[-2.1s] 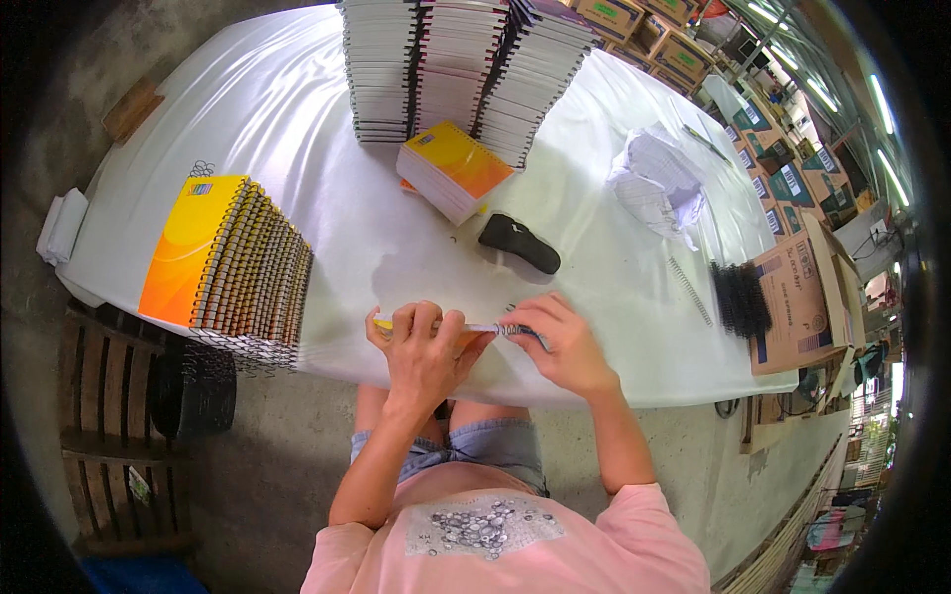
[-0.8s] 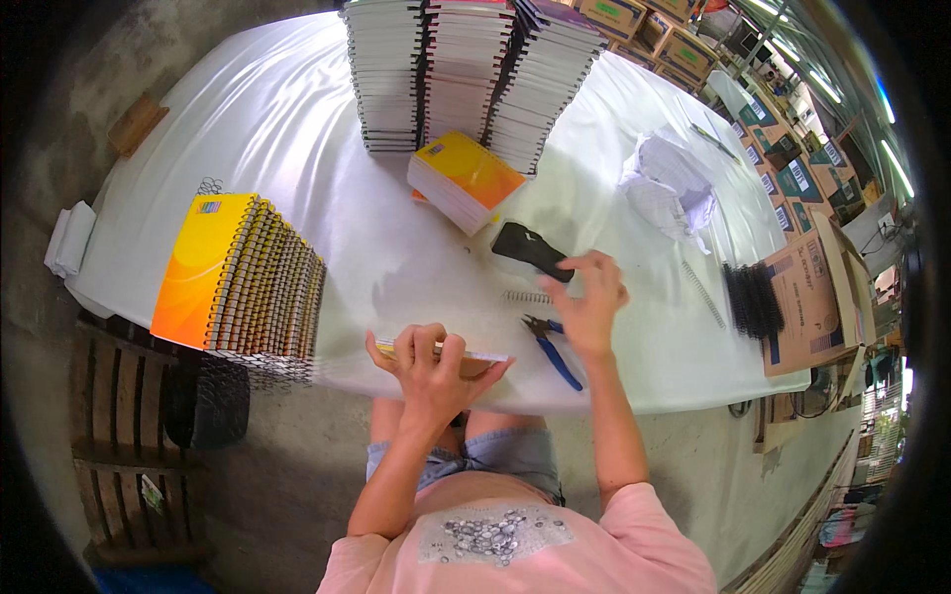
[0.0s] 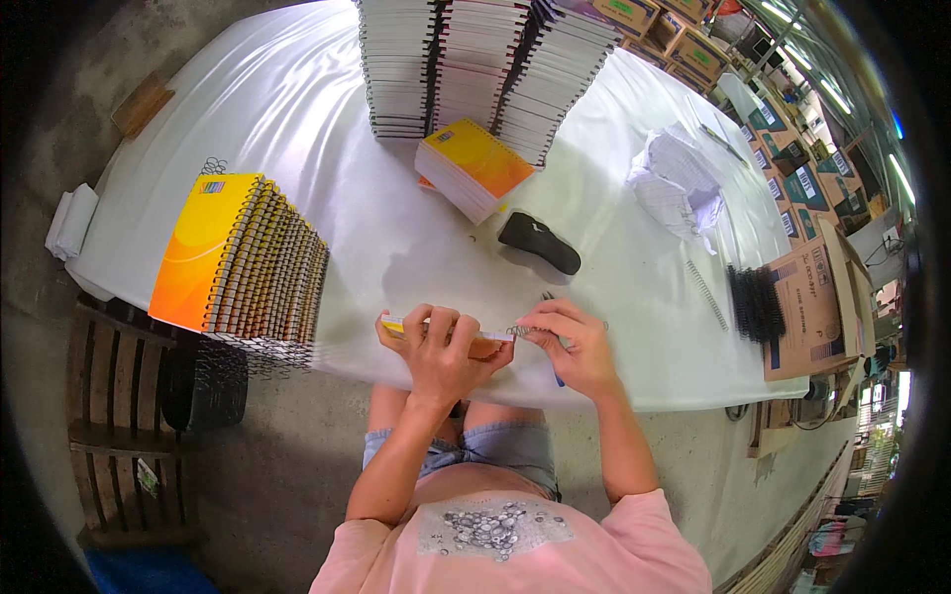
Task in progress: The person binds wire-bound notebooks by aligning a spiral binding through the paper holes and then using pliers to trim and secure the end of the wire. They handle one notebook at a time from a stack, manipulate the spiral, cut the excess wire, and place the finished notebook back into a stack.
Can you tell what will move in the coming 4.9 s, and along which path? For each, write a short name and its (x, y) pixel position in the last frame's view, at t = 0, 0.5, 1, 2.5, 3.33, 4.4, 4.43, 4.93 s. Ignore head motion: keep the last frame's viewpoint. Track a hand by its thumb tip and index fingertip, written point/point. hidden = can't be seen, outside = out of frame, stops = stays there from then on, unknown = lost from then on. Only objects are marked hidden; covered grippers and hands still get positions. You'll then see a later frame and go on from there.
yellow-orange notebook: (446, 339) (452, 338) (462, 342) (455, 347) (463, 340) (455, 296) (454, 297) (430, 307)
black spiral wire coil: (535, 331) (534, 344) (554, 359) (525, 370) (478, 331) (467, 290) (465, 291) (440, 268)
black rubber pad: (538, 242) (538, 242) (540, 237) (498, 312) (524, 248) (581, 247) stops
blue-handled pliers: (560, 350) (560, 350) (560, 350) (560, 350) (560, 350) (485, 383) (487, 386) (568, 333)
left hand: (501, 340)/(473, 334) (511, 343)/(474, 328) (500, 352)/(461, 332) (488, 364)/(445, 331) (468, 339)/(416, 302) (434, 339)/(405, 309) (435, 339)/(407, 311) (383, 358)/(343, 358)
right hand: (533, 336)/(528, 320) (526, 346)/(517, 338) (571, 255)/(574, 245) (527, 338)/(509, 330) (536, 282)/(527, 255) (471, 398)/(470, 352) (471, 400)/(471, 353) (533, 332)/(545, 293)

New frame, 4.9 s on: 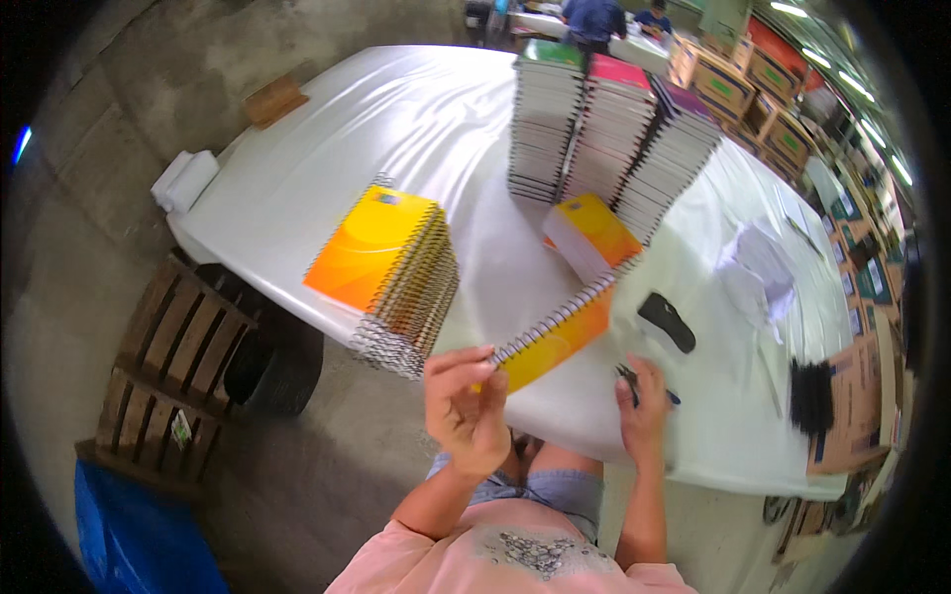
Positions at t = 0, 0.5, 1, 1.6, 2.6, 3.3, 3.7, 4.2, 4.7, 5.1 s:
yellow-orange notebook: (553, 339) (350, 230) (356, 248) stops
yellow-orange notebook: (599, 229) (599, 229) (599, 229) (578, 291) (535, 374) (539, 371) stops
black spiral wire coil: (565, 310) (314, 205) (327, 229) stops
black spiral wire coil: (770, 379) (770, 379) (770, 379) (770, 379) (618, 383) (617, 389) (629, 401) (617, 409) (597, 396) (599, 393)
black rubber pad: (667, 321) (667, 321) (667, 321) (667, 321) (667, 321) (667, 321) (658, 317) (611, 406) (587, 362) (588, 379)
left hand: (504, 373)/(476, 364) (301, 257)/(280, 249) (272, 281)/(277, 262) (597, 405)/(581, 375) (581, 384)/(560, 368) (582, 389)/(558, 364) (575, 392)/(551, 361) (568, 392)/(550, 367) (561, 388)/(534, 361) (568, 378)/(518, 327)
right hand: (613, 384)/(628, 353) (401, 192)/(398, 161) (458, 193)/(471, 164) (605, 306)/(622, 289) (615, 387)/(606, 375) (610, 398)/(601, 373) (660, 339)/(663, 321) (620, 393)/(608, 383) (597, 387)/(582, 378) (591, 372)/(583, 356)

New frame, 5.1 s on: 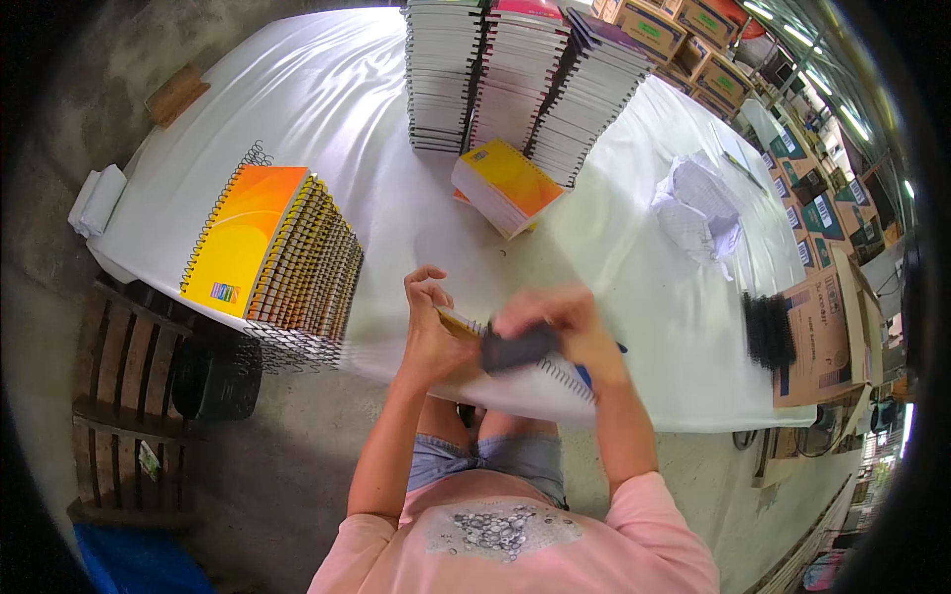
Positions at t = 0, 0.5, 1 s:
black spiral wire coil: (538, 361) (520, 354) (511, 322)
black rubber pad: (523, 346) (492, 301) (601, 277)
left hand: (503, 343)/(441, 293) (496, 343)/(431, 295) (461, 316)/(426, 293)
right hand: (526, 337)/(513, 321) (504, 308)/(487, 292) (607, 315)/(611, 285)

